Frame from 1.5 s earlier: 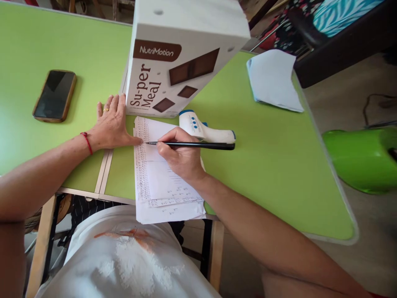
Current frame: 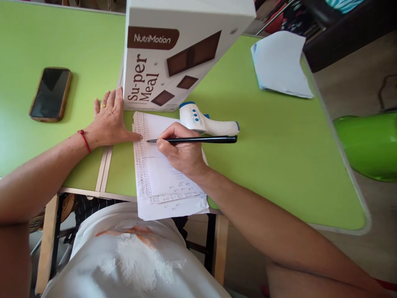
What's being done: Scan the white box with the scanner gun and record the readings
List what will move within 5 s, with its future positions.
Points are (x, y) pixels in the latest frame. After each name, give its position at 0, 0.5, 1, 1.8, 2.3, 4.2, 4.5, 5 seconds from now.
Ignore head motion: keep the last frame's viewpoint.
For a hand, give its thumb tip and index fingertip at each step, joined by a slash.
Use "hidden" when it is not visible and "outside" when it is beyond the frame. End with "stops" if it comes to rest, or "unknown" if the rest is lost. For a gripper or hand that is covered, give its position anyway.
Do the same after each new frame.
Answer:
white NutriMotion box: (176, 51) (176, 51) (176, 51) (176, 51) (176, 51) (162, 113) (162, 113) (166, 110)
white and blue scanner gun: (205, 123) (205, 123) (205, 123) (205, 123) (205, 123) (218, 199) (181, 172) (179, 168)
black pen: (192, 140) (192, 140) (194, 140) (195, 138) (226, 154) hidden hidden hidden
left hand: (140, 141)/(126, 91) (140, 142)/(127, 91) (140, 141)/(124, 90) (139, 141)/(122, 91) (139, 141)/(121, 90) (132, 140)/(122, 114) (133, 141)/(124, 116) (137, 144)/(126, 120)
right hand: (156, 139)/(162, 145) (158, 139)/(164, 144) (162, 138)/(166, 145) (164, 138)/(167, 144) (176, 134)/(177, 138) (192, 244)/(170, 187) (153, 200)/(153, 183) (150, 193)/(150, 185)

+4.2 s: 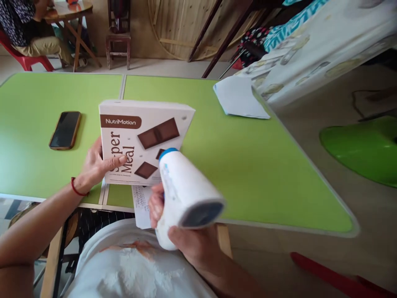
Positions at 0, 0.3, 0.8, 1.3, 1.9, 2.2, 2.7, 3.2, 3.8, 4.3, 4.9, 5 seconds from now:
white NutriMotion box: (143, 142) (143, 142) (142, 142) (143, 141) (133, 108) (140, 99) (154, 102) (154, 106) stops
white and blue scanner gun: (183, 195) (162, 180) (160, 177) (161, 177) (195, 143) (180, 142) (181, 144) stops
black pen: hidden hidden hidden hidden (166, 176) (166, 176) (166, 176) (241, 149) (179, 162) stops
left hand: (128, 159)/(121, 142) (129, 161)/(123, 143) (131, 162)/(124, 146) (132, 162)/(125, 144) (127, 134)/(118, 114) (134, 121)/(120, 104) (142, 135)/(125, 110) (138, 162)/(125, 126) stops
right hand: (165, 224)/(156, 191) (143, 200)/(145, 191) (141, 196)/(142, 192) (142, 196)/(144, 189) (182, 170)/(182, 147) (184, 152)/(177, 136) (184, 153)/(179, 143) (176, 158)/(180, 158) (142, 162)/(156, 167) (144, 163)/(154, 168) (148, 162)/(156, 167) (148, 163)/(155, 167)

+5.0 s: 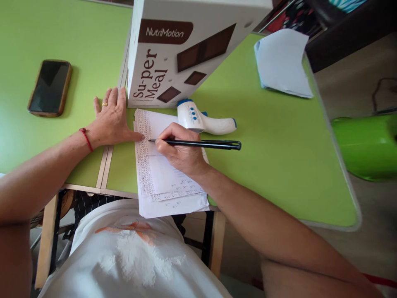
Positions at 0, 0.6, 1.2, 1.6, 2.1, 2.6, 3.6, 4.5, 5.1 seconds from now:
white NutriMotion box: (184, 49) (184, 49) (184, 49) (184, 49) (184, 49) (184, 49) (181, 43) (172, 66) (171, 69)
white and blue scanner gun: (203, 121) (203, 121) (203, 121) (203, 121) (203, 121) (203, 121) (191, 118) (178, 152) (177, 152)
black pen: (195, 143) (196, 142) (197, 142) (197, 142) (198, 142) (189, 164) (152, 160) stops
left hand: (141, 141)/(129, 89) (141, 140)/(127, 89) (141, 140)/(125, 87) (141, 141)/(128, 87) (141, 141)/(126, 87) (140, 139)/(125, 88) (153, 97)/(140, 56) (141, 121)/(138, 100) (144, 121)/(139, 98)
right hand: (156, 141)/(164, 147) (157, 141)/(166, 147) (159, 139)/(167, 145) (156, 140)/(167, 145) (159, 140)/(168, 145) (181, 134)/(174, 137) (199, 135)/(193, 111) (160, 167)/(164, 159) (159, 167)/(167, 167)

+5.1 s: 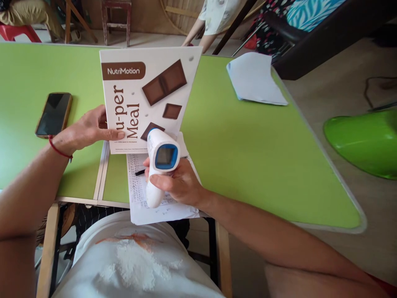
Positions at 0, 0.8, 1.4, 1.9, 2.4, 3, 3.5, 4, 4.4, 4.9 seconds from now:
white NutriMotion box: (146, 101) (146, 100) (147, 101) (147, 81) (154, 107) stops
white and blue scanner gun: (161, 163) (162, 162) (166, 159) (185, 135) (192, 138) stops
black pen: (141, 172) (141, 172) (141, 172) (141, 172) (160, 166) (182, 153) (178, 155) stops
left hand: (132, 139)/(129, 120) (128, 138)/(130, 121) (129, 134)/(127, 119) (130, 121)/(119, 95) (133, 147)/(120, 109) (141, 151)/(120, 104) stops
right hand: (148, 177)/(156, 177) (148, 178)/(156, 176) (156, 178)/(161, 171) (185, 144)/(181, 130) (178, 165)/(179, 171) (150, 151)/(154, 152) (152, 152)/(156, 158) stops

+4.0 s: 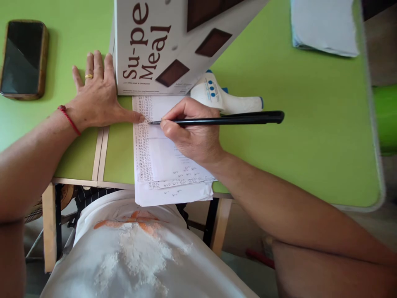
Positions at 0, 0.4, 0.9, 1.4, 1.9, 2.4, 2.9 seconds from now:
black pen: (216, 120) (215, 121) (216, 121) (221, 120) stops
left hand: (146, 120)/(122, 43) (143, 119)/(115, 50) (147, 120)/(118, 47) (145, 119)/(117, 48) (145, 119)/(116, 49) (147, 121)/(121, 46) (143, 124)/(115, 49)
right hand: (160, 121)/(165, 128) (158, 122)/(165, 129) (158, 121)/(166, 128) (159, 119)/(169, 128) (162, 116)/(173, 127) stops

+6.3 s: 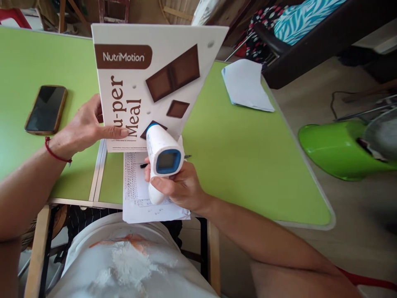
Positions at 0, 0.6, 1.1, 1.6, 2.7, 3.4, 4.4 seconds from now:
white NutriMotion box: (153, 87) (152, 87) (149, 82) (145, 78) (157, 95) stops
white and blue scanner gun: (163, 160) (161, 159) (162, 152) hidden (189, 135) stops
black pen: (146, 166) (146, 166) (146, 166) (146, 166) (209, 149) (192, 149) (184, 155)
left hand: (133, 141)/(132, 109) (134, 134)/(130, 105) (129, 129)/(121, 103) (127, 123)/(115, 89) (131, 155)/(119, 107) (136, 157)/(122, 105) (137, 153)/(121, 103)

